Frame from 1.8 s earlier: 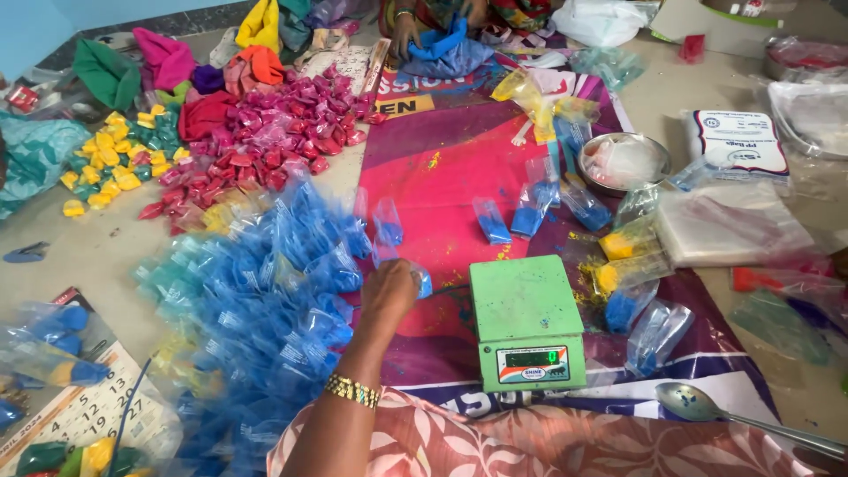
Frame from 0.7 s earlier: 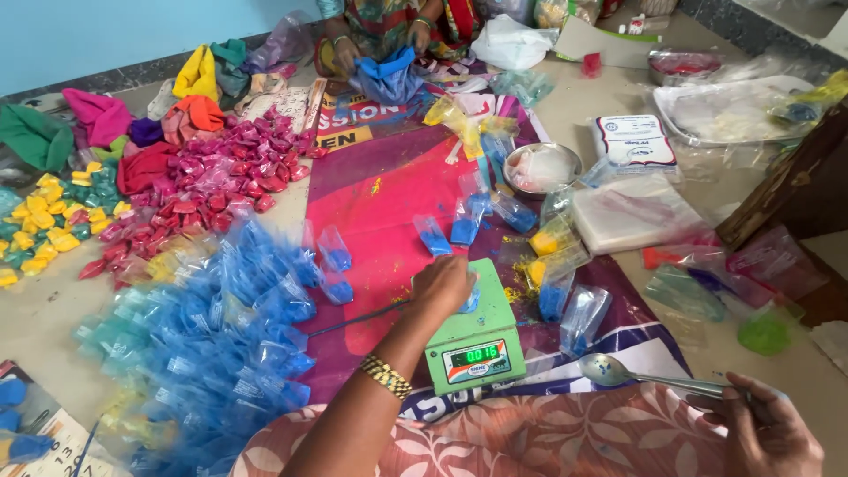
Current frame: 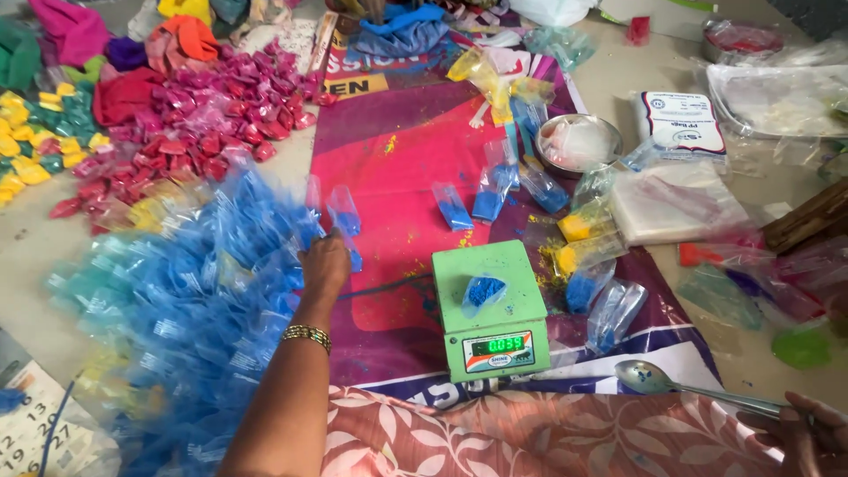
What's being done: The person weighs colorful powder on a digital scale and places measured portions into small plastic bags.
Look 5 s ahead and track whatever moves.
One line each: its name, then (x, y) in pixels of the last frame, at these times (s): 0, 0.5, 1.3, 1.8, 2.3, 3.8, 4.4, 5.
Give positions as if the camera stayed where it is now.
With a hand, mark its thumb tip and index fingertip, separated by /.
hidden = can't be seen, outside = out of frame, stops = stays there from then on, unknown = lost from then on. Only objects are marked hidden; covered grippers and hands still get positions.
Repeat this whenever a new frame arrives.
steel spoon: (696, 391) (732, 403) (787, 345) (651, 266) (628, 273) (547, 338) (463, 362) (497, 356)
small clear bag of blue powder: (352, 260) (371, 260) (406, 319) (403, 320) stops
left hand: (345, 249)/(339, 237) (355, 248)/(356, 247) (402, 310)/(395, 287) (402, 309)/(396, 292) (403, 307)/(398, 291) (469, 313)/(468, 296) (454, 315)/(458, 296) (440, 306)/(444, 287)
right hand: (796, 408)/(796, 406) (812, 413)/(807, 407) (825, 331)/(822, 315) (663, 252)/(663, 236) (641, 261)/(638, 253) (650, 325)/(641, 313) (558, 328)/(563, 314) (614, 341)/(612, 324)

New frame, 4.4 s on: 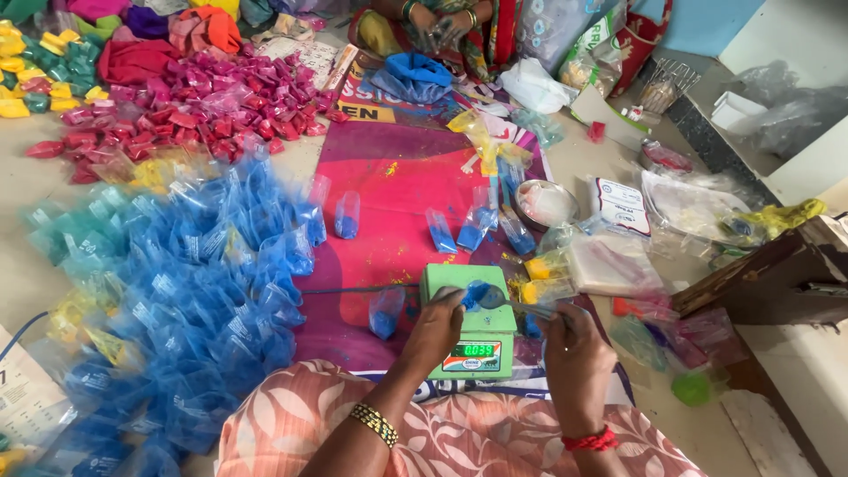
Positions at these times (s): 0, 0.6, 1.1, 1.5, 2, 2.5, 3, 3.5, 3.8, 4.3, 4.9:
steel spoon: (523, 307) (546, 305) (620, 348) (611, 349) (609, 354) (600, 358) (583, 363) (593, 354) (603, 357) stops
small clear bag of blue powder: (476, 295) (476, 295) (476, 295) (476, 295) (476, 295) (472, 293) (392, 264) (330, 241) stops
small clear bag of blue powder: (384, 315) (384, 315) (384, 315) (384, 315) (384, 315) (384, 315) (384, 315) (402, 303) (412, 296) (474, 280) (471, 290)
left hand: (461, 306)/(466, 291) (446, 298)/(453, 282) (451, 294)/(453, 282) (454, 295)/(456, 281) (469, 298)/(469, 285) (463, 281)/(465, 280) (351, 219)/(346, 214) (409, 303)/(402, 295) (409, 277)/(406, 272) (478, 256)/(471, 254) (433, 270)/(432, 265)
right hand: (555, 316)/(557, 308) (591, 330)/(589, 320) (675, 387)/(672, 379) (667, 383)/(664, 376) (664, 385)/(660, 379) (657, 386)/(650, 384) (640, 391)/(635, 388) (650, 380)/(645, 375) (658, 382)/(652, 374) stops

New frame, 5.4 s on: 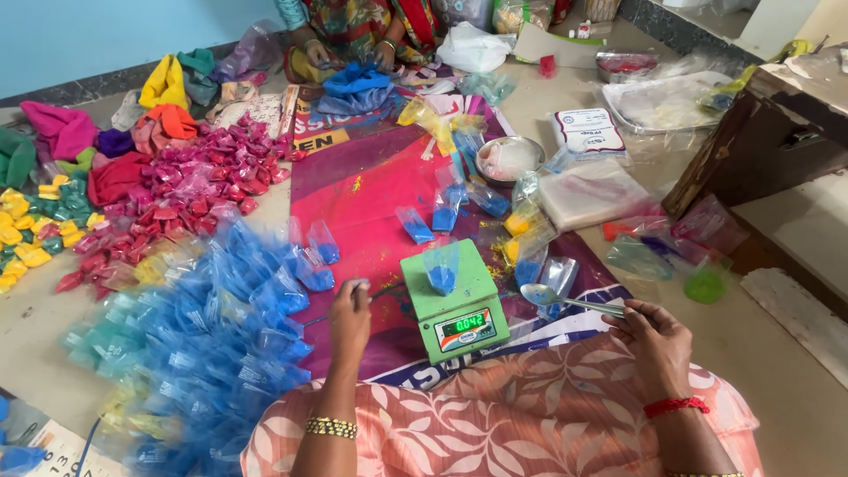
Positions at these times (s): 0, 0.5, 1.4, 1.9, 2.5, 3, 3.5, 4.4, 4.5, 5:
steel spoon: (572, 302) (569, 303) (498, 250) (423, 256) (417, 259) (428, 264) (513, 258) (551, 272) (554, 270) (560, 318)
small clear bag of blue powder: (441, 272) (441, 272) (441, 272) (441, 272) (441, 272) (441, 272) (429, 277) (321, 303) hidden hidden
left hand: (364, 284)/(366, 282) (459, 264)/(445, 242) (411, 285)/(406, 277) (415, 295)/(411, 286) (417, 298)/(410, 287) (417, 300)/(411, 286) (423, 277)/(405, 253) (310, 285)/(302, 275) (326, 274)/(321, 265) (397, 206)/(386, 199)
right hand: (634, 310)/(627, 304) (629, 311)/(623, 304) (553, 254)/(550, 242) (440, 249)/(433, 238) (435, 249)/(425, 235) (455, 246)/(453, 239) (569, 259)/(566, 252) (607, 274)/(606, 271) (610, 274)/(608, 272) (674, 300)/(669, 292)

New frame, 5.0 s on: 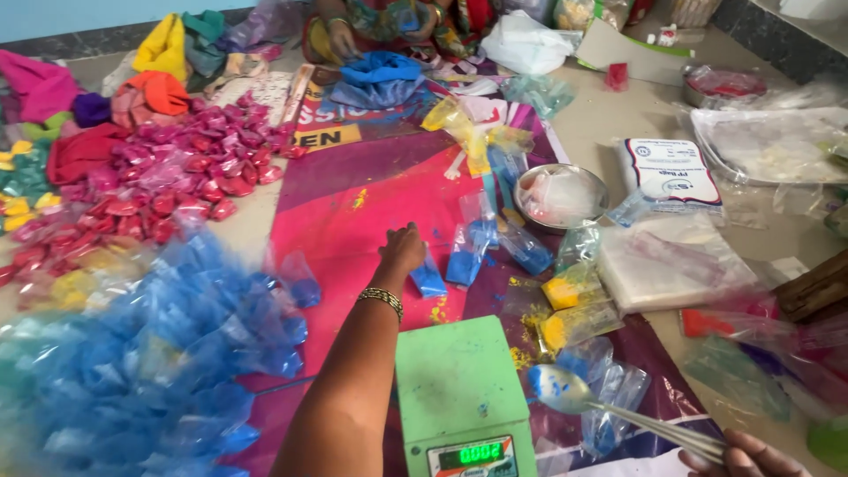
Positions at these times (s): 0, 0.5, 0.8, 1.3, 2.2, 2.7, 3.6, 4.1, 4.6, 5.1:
steel spoon: (623, 413) (609, 434) (601, 408) (628, 411) (634, 418) (636, 420) (647, 414) (650, 413) (633, 412) (589, 402)
small clear bag of blue powder: (427, 276) (427, 282) (406, 266) (370, 382) (351, 386) (374, 392) (442, 343) (451, 348) stops
left hand: (425, 243)/(413, 231) (415, 258)/(405, 250) (397, 258)/(394, 249) (369, 399)/(361, 379) (350, 379)/(342, 382) (370, 405)/(363, 392) (440, 333)/(434, 330) (452, 343)/(443, 331) (343, 375)/(352, 371) (365, 384)/(370, 379)
right hand: (806, 434)/(795, 418) (805, 454)/(793, 436) (708, 439)/(699, 419) (722, 436)/(710, 423) (740, 445)/(726, 431) (739, 444)/(726, 429) (751, 445)/(738, 428) (757, 448)/(741, 428) (732, 448)/(721, 431) (693, 445)/(685, 429)

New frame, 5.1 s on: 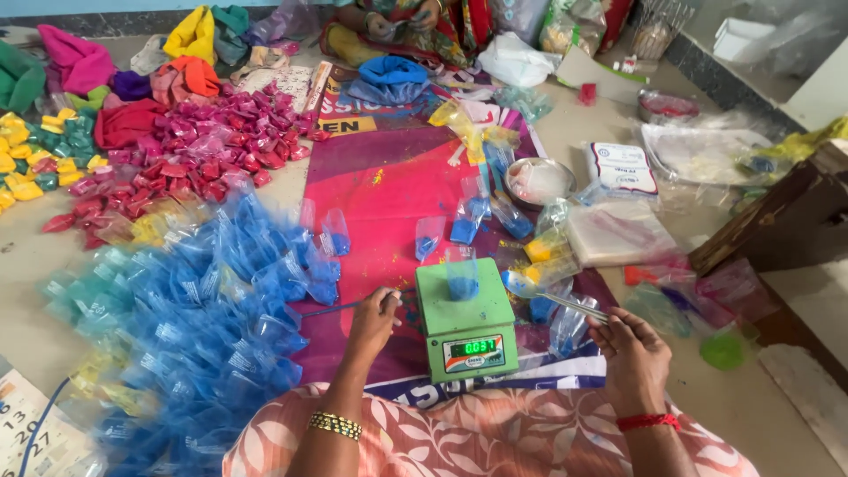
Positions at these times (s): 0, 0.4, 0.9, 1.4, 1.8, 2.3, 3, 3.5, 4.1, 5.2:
steel spoon: (556, 299) (508, 253) (539, 240) (583, 265) (570, 281) (566, 288) (608, 290) (558, 287) (483, 262) (495, 268)
left hand: (398, 295)/(399, 295) (397, 294)/(399, 297) (394, 295)/(397, 296) (397, 299)/(397, 301) (402, 299)/(401, 300) (404, 300)/(402, 299) (406, 302)/(406, 303) (421, 308)/(419, 297) (437, 313)/(424, 284) (436, 310)/(424, 283)
right hand: (617, 318)/(614, 311) (552, 267)/(552, 258) (585, 259)/(582, 249) (616, 259)/(613, 250) (589, 271)/(582, 262) (588, 281)/(582, 275) (660, 300)/(657, 294) (624, 308)/(619, 300) (532, 261)/(529, 254) (552, 281)/(548, 272)

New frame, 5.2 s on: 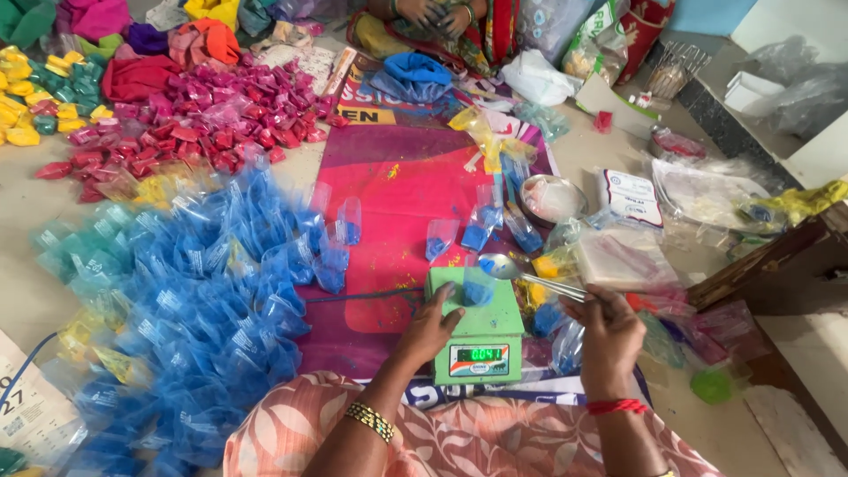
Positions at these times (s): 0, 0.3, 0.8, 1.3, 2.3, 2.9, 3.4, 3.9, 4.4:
steel spoon: (533, 278) (600, 312) (649, 327) (627, 327) (553, 272) (652, 295) (637, 298) (620, 314) (615, 314)
small clear bag of blue powder: (477, 285) (477, 285) (477, 285) (477, 285) (477, 285) (477, 285) (477, 285) (479, 285) (331, 301)
left hand: (462, 311)/(450, 283) (462, 311)/(450, 284) (459, 312)/(449, 286) (461, 311)/(452, 287) (455, 308)/(444, 286) (455, 313)/(446, 292) (465, 302)/(452, 270) (480, 280)/(472, 276) (331, 295)/(327, 294)
right hand: (590, 298)/(586, 288) (657, 342)/(653, 333) (704, 362)/(700, 357) (674, 354)/(671, 347) (596, 300)/(592, 288) (694, 313)/(692, 303) (677, 307)/(675, 299) (664, 330)/(657, 323) (658, 329)/(652, 324)

